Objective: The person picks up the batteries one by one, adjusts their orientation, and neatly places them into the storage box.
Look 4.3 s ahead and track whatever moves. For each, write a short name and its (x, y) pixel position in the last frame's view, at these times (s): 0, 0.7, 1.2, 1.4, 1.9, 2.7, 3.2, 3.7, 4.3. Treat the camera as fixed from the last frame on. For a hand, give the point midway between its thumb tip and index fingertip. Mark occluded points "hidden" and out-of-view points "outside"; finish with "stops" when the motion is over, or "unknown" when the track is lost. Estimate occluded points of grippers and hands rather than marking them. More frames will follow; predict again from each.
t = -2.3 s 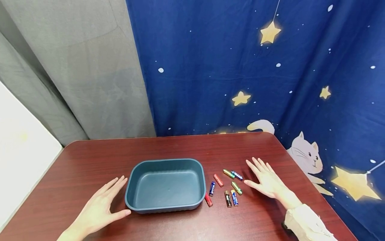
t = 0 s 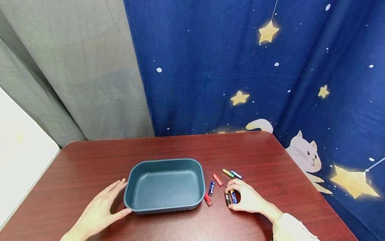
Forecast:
black and gold battery: (227, 199) (228, 194) (226, 182) (222, 175) (200, 171) (168, 172) (155, 178) (143, 183) (140, 186)
right hand: (224, 201) (225, 196) (222, 183) (218, 177) (195, 172) (164, 173) (150, 180) (138, 186) (135, 188)

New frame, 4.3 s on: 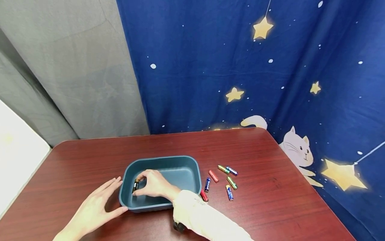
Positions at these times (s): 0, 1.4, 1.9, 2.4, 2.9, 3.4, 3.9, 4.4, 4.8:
right hand: (131, 189) (131, 191) (131, 187) (140, 176) (168, 157) (205, 155) (228, 179) (226, 193) (226, 195)

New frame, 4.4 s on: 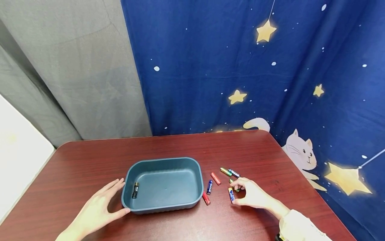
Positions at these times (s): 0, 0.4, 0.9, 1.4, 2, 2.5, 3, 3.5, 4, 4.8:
blue and yellow battery: (232, 195) (231, 196) (231, 196) (231, 196) (224, 178) (209, 162) (177, 158) (154, 168) (144, 178) (142, 187)
right hand: (228, 195) (228, 197) (227, 198) (227, 198) (219, 180) (204, 164) (171, 161) (149, 170) (139, 181) (137, 189)

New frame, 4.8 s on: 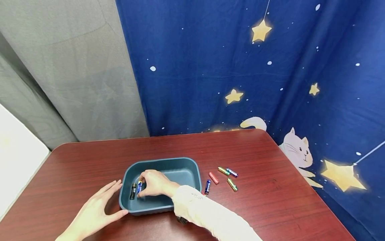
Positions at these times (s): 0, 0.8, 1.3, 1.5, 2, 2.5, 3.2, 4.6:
right hand: (134, 190) (133, 193) (133, 189) (136, 183) (162, 165) (200, 167) (214, 178) (210, 175)

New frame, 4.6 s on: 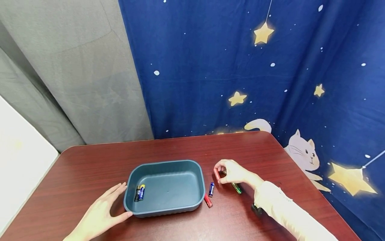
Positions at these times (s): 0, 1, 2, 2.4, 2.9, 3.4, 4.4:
red battery: (217, 175) (187, 158) (152, 178) (148, 187) (147, 191) stops
right hand: (213, 177) (183, 161) (148, 181) (144, 190) (143, 196) (142, 196) (176, 171)

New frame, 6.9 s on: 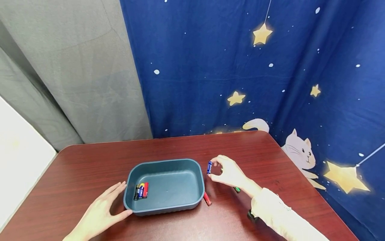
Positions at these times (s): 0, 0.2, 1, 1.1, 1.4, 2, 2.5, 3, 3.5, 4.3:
dark blue battery: (209, 168) (203, 163) (161, 174) (156, 178) (148, 181) (152, 189) stops
right hand: (206, 171) (200, 166) (158, 176) (154, 180) (146, 184) (149, 191) (147, 191) (149, 184) (180, 163) (233, 184)

